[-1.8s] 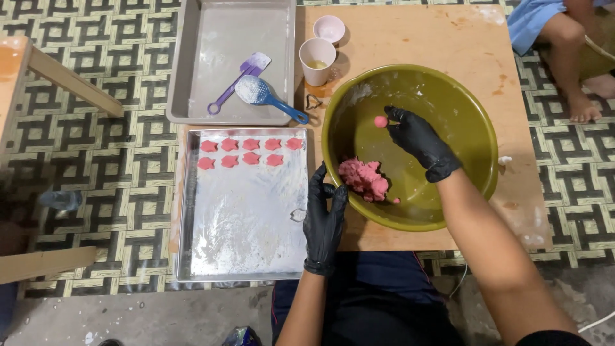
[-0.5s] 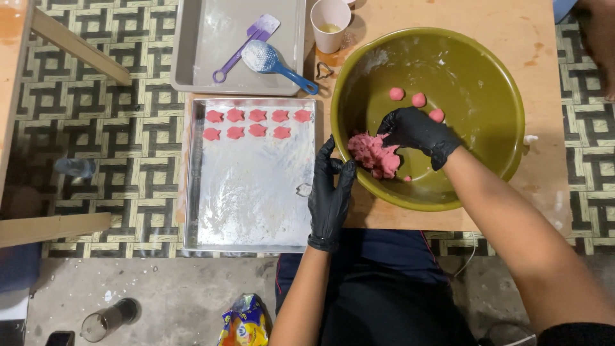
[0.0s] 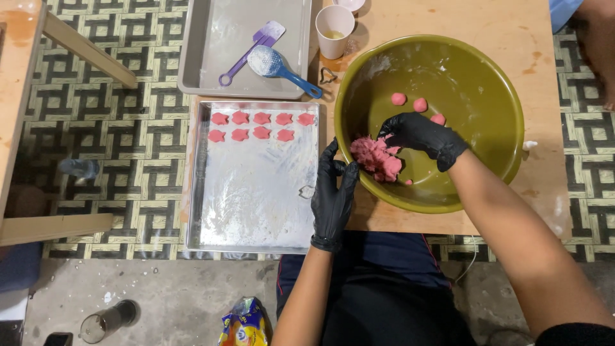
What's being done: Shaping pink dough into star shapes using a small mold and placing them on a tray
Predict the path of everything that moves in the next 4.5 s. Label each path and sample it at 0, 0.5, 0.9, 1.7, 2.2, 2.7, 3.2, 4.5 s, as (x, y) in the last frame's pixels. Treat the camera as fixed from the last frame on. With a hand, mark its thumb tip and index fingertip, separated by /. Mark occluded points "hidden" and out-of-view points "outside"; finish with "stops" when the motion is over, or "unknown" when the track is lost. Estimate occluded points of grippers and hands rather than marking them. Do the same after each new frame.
small pink dough ball: hidden hidden hidden (391, 132) (385, 138) (392, 123) (410, 170) (402, 130)
right hand: (385, 145)/(380, 136) (383, 150)/(380, 138) (375, 146)/(373, 138) (381, 125)/(376, 119) (383, 148)/(381, 132) (384, 135)/(382, 124) (402, 182)/(404, 167) (410, 96)/(403, 106)

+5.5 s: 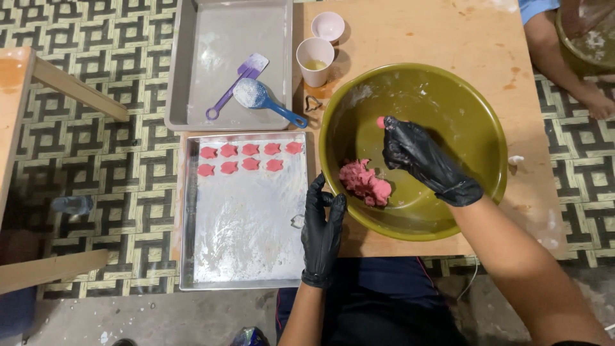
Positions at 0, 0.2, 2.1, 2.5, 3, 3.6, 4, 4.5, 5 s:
small pink dough ball: (375, 145) (372, 141) (385, 130) (413, 127) (392, 128) (413, 132) (412, 126) (394, 125) (424, 132)
right hand: (392, 116)/(388, 141) (381, 136)/(376, 126) (396, 118)/(375, 112) (413, 106)/(401, 117) (404, 112)/(378, 109) (413, 105)/(381, 118) (417, 103)/(400, 111) (405, 112)/(385, 105) (420, 98)/(428, 133)

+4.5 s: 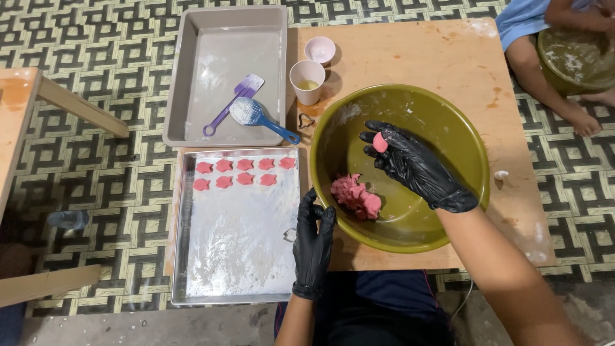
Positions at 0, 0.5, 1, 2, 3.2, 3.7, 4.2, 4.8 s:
small pink dough ball: (380, 142) (406, 149) (398, 144) (411, 148) (405, 139) (370, 141) (411, 150) (407, 145)
right hand: (389, 131)/(371, 124) (402, 118)/(410, 150) (401, 124)/(395, 136) (410, 114)/(410, 147) (414, 114)/(402, 134) (378, 139)/(368, 125) (411, 114)/(406, 142) (404, 114)/(396, 131)

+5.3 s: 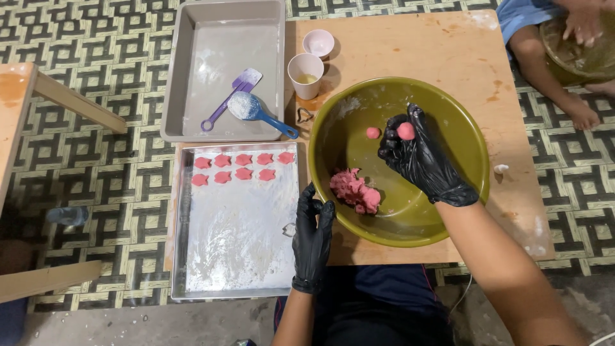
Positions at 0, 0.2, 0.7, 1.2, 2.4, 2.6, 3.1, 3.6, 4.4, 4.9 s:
small pink dough ball: (406, 132) (402, 140) (402, 133) (386, 132) (400, 135) (406, 137) (407, 132) (409, 133) (381, 146) (374, 152)
right hand: (404, 109)/(387, 118) (398, 112)/(392, 130) (403, 111)/(383, 121) (397, 116)/(380, 115) (403, 110)/(392, 123) (409, 110)/(395, 125) (411, 106)/(397, 119) (403, 110)/(391, 118) (374, 155)/(372, 141) (368, 154)/(369, 141)

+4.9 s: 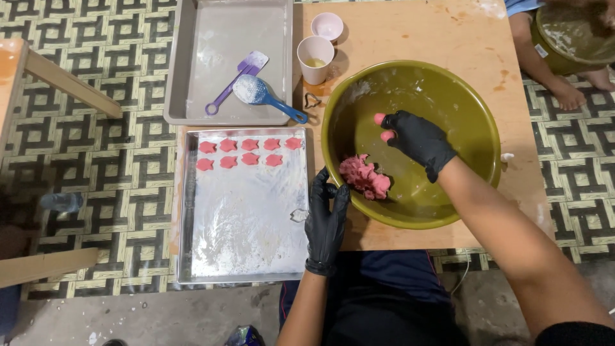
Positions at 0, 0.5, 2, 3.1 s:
small pink dough piece: hidden hidden (359, 154) (357, 141)
right hand: (382, 137)/(382, 124) (374, 180)/(366, 156) (364, 164)/(359, 149) (358, 145)/(359, 139)

